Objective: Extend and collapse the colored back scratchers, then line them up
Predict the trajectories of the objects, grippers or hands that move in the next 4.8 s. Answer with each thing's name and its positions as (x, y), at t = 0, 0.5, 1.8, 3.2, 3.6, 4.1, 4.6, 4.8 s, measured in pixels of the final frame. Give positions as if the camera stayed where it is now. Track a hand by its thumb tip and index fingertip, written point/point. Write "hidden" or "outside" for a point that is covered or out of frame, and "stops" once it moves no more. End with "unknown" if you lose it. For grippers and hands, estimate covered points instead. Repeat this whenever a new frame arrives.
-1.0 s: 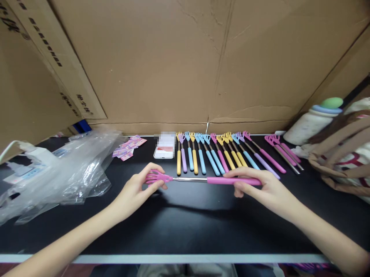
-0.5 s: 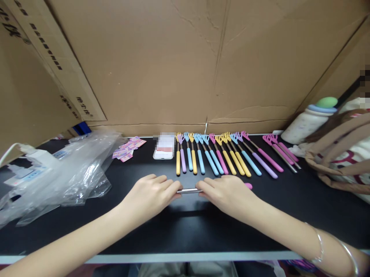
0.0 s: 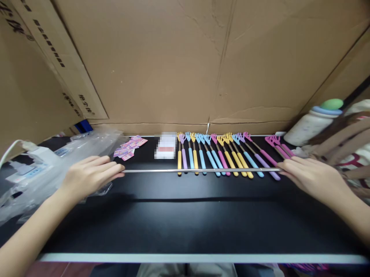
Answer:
pink telescopic back scratcher: (201, 170) (203, 168) (199, 186) (201, 188) stops
left hand: (124, 171)/(118, 171) (117, 164)/(118, 162) (176, 180)/(174, 182) (168, 178)/(167, 181) stops
right hand: (282, 172)/(279, 174) (287, 177)/(283, 173) (217, 190)/(214, 187) (222, 190)/(220, 188) stops

